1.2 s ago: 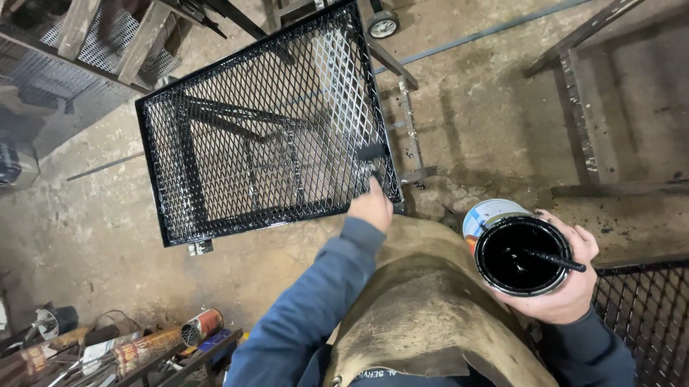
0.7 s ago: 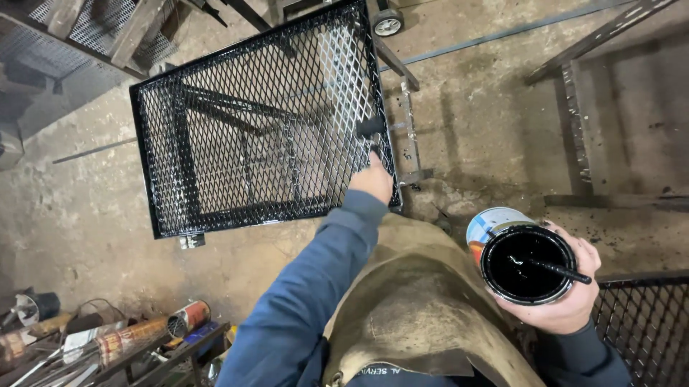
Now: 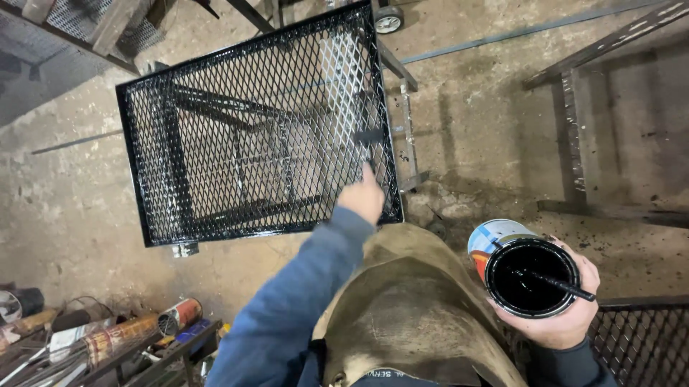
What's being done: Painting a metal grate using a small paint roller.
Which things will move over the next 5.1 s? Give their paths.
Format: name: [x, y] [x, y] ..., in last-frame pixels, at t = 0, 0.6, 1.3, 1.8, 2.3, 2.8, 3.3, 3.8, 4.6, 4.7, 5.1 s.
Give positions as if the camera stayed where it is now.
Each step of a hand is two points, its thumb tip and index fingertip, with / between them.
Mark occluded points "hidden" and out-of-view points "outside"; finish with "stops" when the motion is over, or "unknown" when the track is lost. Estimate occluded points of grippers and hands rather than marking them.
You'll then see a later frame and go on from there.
small paint roller: [367, 145] [353, 176] [340, 192] [340, 184] [342, 107] [320, 207] [323, 85] [328, 140] [331, 111] [338, 85] [332, 122]
open can of black paint with a stick in it: [525, 271] [525, 270] [522, 272] [519, 273] [517, 278] [490, 272] [502, 281] [486, 257] [494, 256] stops
left hand: [374, 189]/[361, 162] [347, 222]/[340, 192] [336, 234]/[330, 209] [337, 229]/[330, 204] [341, 149]/[331, 127] [315, 251]/[309, 228] [333, 116]/[322, 107] [325, 178]/[318, 158] [318, 150]/[317, 133] [329, 121]/[328, 104] [316, 164]/[318, 142]
right hand: [492, 300]/[558, 246] [494, 301]/[559, 246] [491, 302]/[555, 246] [487, 303]/[553, 246] [486, 308]/[549, 251] [466, 296]/[510, 245] [466, 311]/[534, 257] [453, 286]/[520, 236] [460, 280]/[527, 233] [458, 284]/[527, 238] [460, 276]/[527, 231]

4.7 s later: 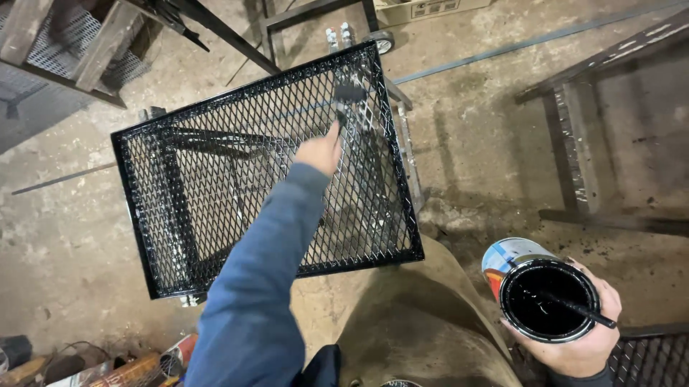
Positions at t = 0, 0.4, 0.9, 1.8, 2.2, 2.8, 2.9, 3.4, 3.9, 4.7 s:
small paint roller: [346, 101] [342, 140] [372, 101] [349, 71] [353, 112] [361, 175] [351, 144] [340, 172] [304, 88] [321, 137]
left hand: [339, 140]/[336, 122] [329, 186]/[328, 162] [382, 145]/[369, 124] [367, 102]/[353, 96] [364, 153]/[350, 133] [374, 219]/[359, 197] [365, 182]/[350, 164] [346, 216]/[332, 195] [323, 124]/[308, 110] [335, 178]/[320, 161]
right hand: [507, 322]/[579, 272] [508, 314]/[580, 266] [509, 307]/[577, 267] [518, 318]/[581, 269] [516, 314]/[580, 267] [516, 317]/[582, 268] [513, 318]/[577, 266] [518, 312]/[582, 263] [515, 322]/[585, 270] [513, 319]/[570, 269]

